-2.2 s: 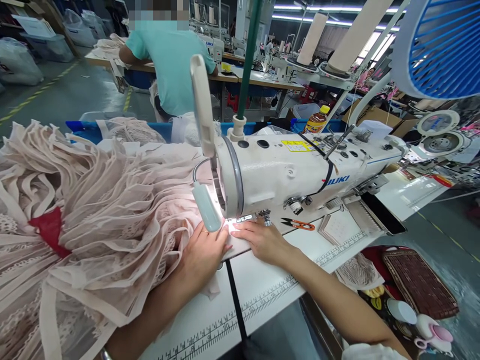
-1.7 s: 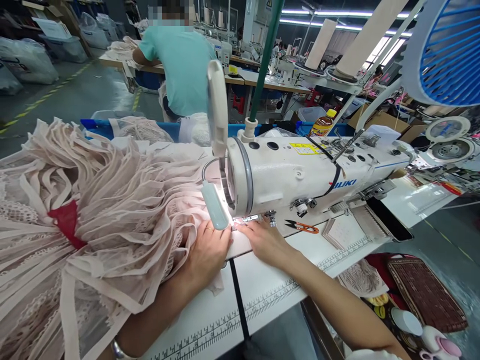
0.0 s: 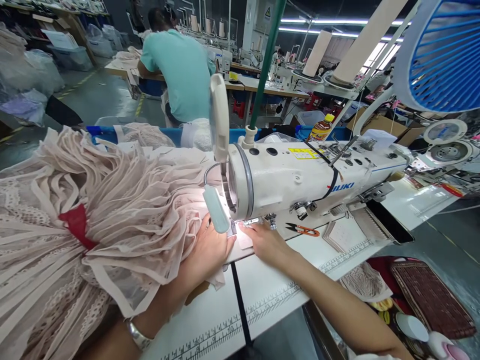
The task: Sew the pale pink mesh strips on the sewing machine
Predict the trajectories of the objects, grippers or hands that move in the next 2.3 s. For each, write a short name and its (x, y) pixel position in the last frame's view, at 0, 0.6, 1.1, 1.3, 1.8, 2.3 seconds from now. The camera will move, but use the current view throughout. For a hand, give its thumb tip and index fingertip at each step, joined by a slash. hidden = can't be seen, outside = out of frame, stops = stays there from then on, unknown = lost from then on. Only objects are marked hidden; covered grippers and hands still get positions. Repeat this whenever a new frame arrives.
pale pink mesh piece: hidden hidden hidden hidden (204, 246) (239, 263)
left hand: (231, 233)/(231, 232) (230, 232)/(231, 233) (231, 232)/(233, 229) (229, 231)/(225, 227) (197, 267)/(206, 253) (224, 268)/(225, 248)
right hand: (256, 237)/(238, 226) (255, 236)/(238, 228) (254, 234)/(240, 231) (255, 231)/(244, 230) (217, 299)/(215, 289) (268, 256)/(268, 261)

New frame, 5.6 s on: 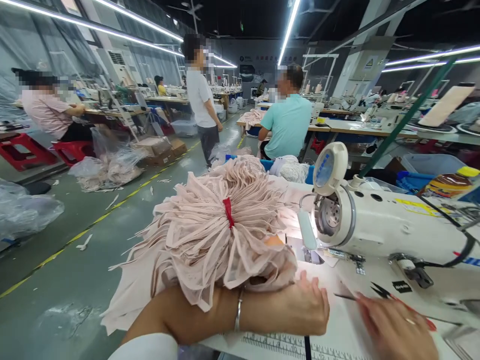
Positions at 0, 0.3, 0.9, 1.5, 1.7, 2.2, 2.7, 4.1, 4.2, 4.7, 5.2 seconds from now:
pale pink mesh piece: (319, 280) (312, 273) (306, 269) (310, 266) (309, 265) (308, 264) (312, 262) (316, 267) (316, 269) (310, 268) (312, 267)
left hand: (297, 290)/(300, 281) (297, 284)/(313, 278) (291, 264)/(306, 256) (301, 280)/(314, 269) (303, 279)/(315, 270) (299, 272)/(307, 274) (305, 277)/(317, 268) (303, 268)/(316, 261) (299, 264)/(311, 262) (297, 259)/(304, 266) (301, 264)/(310, 268)
right hand: (362, 305)/(358, 298) (336, 277)/(336, 288) (317, 262)/(318, 270) (320, 262)/(328, 276) (319, 262)/(317, 271) (320, 270)/(308, 263) (326, 269)/(310, 259) (327, 270)/(312, 263) (329, 272)/(313, 264) (328, 275)/(309, 262) (333, 272)/(318, 267)

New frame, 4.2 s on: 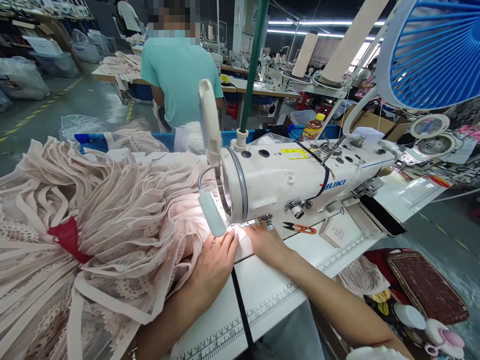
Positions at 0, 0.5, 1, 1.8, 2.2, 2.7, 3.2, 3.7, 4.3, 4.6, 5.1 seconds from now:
left hand: (223, 248)/(235, 237) (219, 244)/(228, 245) (223, 248)/(234, 245) (220, 249)/(234, 248) (214, 251)/(234, 245) (215, 249)/(234, 243) (224, 245)/(228, 254) (225, 246)/(231, 249) (223, 248)/(232, 246) (222, 247)/(232, 244) (227, 242)/(231, 241)
right hand: (253, 234)/(240, 234) (253, 238)/(235, 236) (254, 235)/(241, 239) (252, 241)/(239, 246) (252, 242)/(238, 248) (252, 241)/(237, 247) (253, 239)/(240, 245) (254, 238)/(241, 246) (249, 244)/(239, 251) (251, 242)/(237, 248) (253, 240)/(234, 240)

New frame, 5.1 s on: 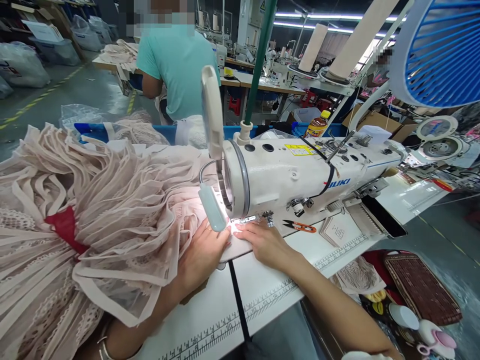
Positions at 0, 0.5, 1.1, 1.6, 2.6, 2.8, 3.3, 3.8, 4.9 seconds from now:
pale pink mesh piece: (233, 238) (233, 242) (237, 240) (235, 240) (234, 238) (234, 237) (234, 234) (223, 223) hidden
left hand: (226, 237)/(230, 237) (223, 232)/(227, 236) (211, 242)/(219, 245) (223, 230)/(228, 224) (221, 228)/(226, 226) (222, 230)/(226, 225) (222, 229)/(227, 222) (211, 235)/(217, 241) (211, 272)/(231, 261)
right hand: (252, 237)/(233, 236) (252, 234)/(234, 227) (252, 230)/(238, 221) (254, 231)/(240, 228) (252, 233)/(236, 228) (250, 232)/(237, 226) (252, 232)/(239, 231) (259, 225)/(246, 220) (232, 280)/(235, 265)

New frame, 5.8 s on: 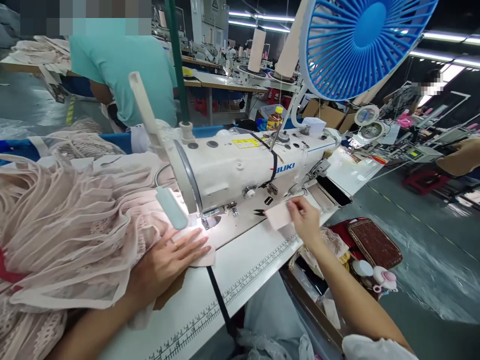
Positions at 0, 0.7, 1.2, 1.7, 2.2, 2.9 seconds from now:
pale pink mesh piece: (201, 252) (200, 238) (197, 237) (199, 236) (201, 236) (207, 230)
small pale pink fabric patch: (278, 215) (220, 232) (213, 236) (215, 235) (210, 236) (217, 232)
left hand: (188, 257)/(210, 246) (194, 252)/(208, 234) (189, 249)/(207, 230) (199, 254)/(212, 235) (199, 249)/(208, 241) (203, 247)/(215, 232)
right hand: (286, 203)/(283, 206) (231, 230)/(228, 232) (214, 224)/(217, 233) (214, 224)/(218, 233) (218, 232)/(206, 230) (227, 228)/(208, 225)

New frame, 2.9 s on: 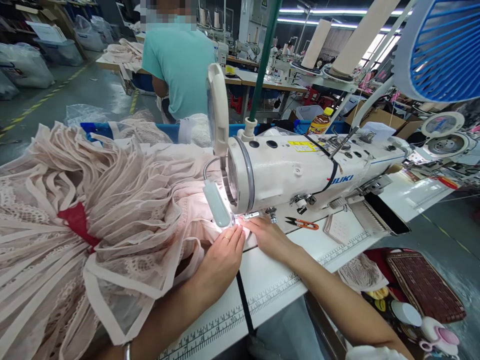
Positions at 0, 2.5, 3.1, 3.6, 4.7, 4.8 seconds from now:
pale pink mesh piece: (237, 228) (236, 237) stops
small pale pink fabric patch: (246, 233) (242, 240) stops
right hand: (256, 230)/(237, 223) (258, 228)/(241, 229) (257, 231)/(243, 238) (254, 235)/(240, 241) (257, 231)/(237, 226) (256, 231)/(236, 225)

